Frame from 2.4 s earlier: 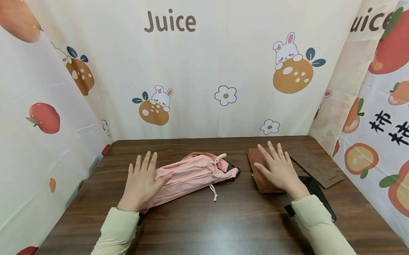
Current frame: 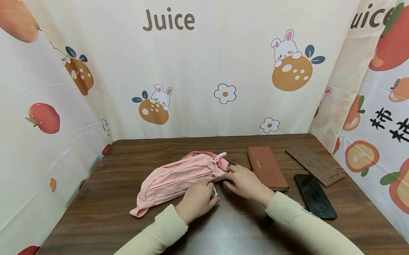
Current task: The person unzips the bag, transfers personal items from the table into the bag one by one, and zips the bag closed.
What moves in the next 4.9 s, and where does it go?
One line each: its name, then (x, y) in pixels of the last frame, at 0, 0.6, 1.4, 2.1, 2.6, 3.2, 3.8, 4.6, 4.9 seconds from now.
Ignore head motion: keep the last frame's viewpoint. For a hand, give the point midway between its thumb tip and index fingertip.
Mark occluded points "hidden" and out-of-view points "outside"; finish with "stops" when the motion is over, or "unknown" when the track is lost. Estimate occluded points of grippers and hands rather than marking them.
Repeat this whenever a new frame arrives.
pink zippered waist bag: (183, 176) (183, 176) (183, 176) (183, 176) (183, 173) (186, 172) (189, 172) stops
left hand: (215, 196) (214, 198) (211, 192) (211, 188) (206, 186) (202, 187) (195, 189) (185, 191) (179, 193)
right hand: (222, 182) (223, 182) (226, 180) (225, 178) (227, 175) (229, 175) (230, 174) (232, 172) (233, 172)

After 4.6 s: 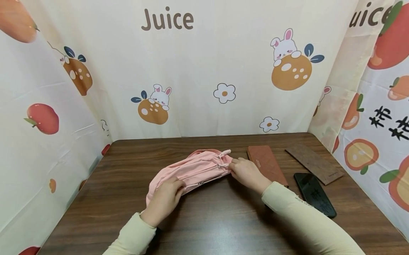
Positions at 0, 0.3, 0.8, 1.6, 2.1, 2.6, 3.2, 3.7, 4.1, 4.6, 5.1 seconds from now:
left hand: (184, 191) (179, 193) (171, 195) (154, 198) (147, 202) (147, 202) (156, 191) (183, 184) (191, 185) (190, 182) (189, 181)

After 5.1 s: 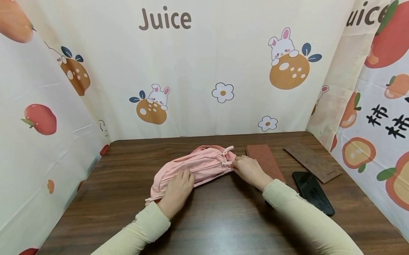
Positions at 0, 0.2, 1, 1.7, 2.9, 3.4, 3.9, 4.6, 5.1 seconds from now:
right hand: (233, 170) (233, 170) (233, 169) (246, 159) (270, 156) (270, 163) (270, 162) (271, 159) (271, 157)

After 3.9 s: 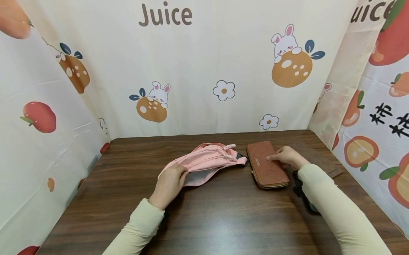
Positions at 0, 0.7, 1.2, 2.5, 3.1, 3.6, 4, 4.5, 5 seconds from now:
reddish-brown zippered wallet: (267, 164) (266, 165) (264, 164) (237, 192) (222, 199) (217, 195) (215, 188) (213, 182) (213, 178)
left hand: (187, 174) (188, 173) (188, 173) (192, 171) (193, 171) (194, 172) (195, 173) stops
right hand: (272, 161) (272, 157) (272, 155) (241, 183) (226, 188) (221, 185) (220, 180) (220, 174) (221, 171)

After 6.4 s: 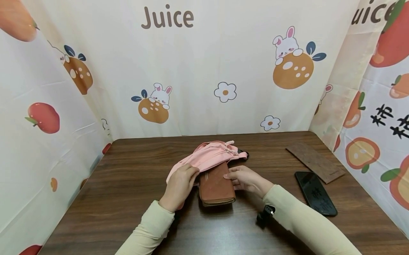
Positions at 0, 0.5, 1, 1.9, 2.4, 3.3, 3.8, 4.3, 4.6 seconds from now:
reddish-brown zippered wallet: (215, 180) (214, 176) (213, 176) (211, 177) (210, 175) (208, 174) stops
right hand: (223, 176) (221, 172) (221, 169) (221, 172) (217, 171) (217, 169) (213, 169) stops

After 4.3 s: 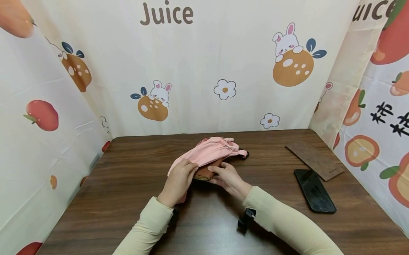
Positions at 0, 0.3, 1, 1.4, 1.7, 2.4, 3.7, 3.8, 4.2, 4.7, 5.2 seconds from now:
left hand: (198, 170) (194, 169) (195, 169) (197, 168) (198, 169) (198, 171) (200, 172) (200, 172) (192, 170) (188, 183) (190, 183)
right hand: (211, 166) (212, 165) (209, 166) (207, 167) (209, 169) (203, 169) (199, 170) (199, 171) (202, 172) stops

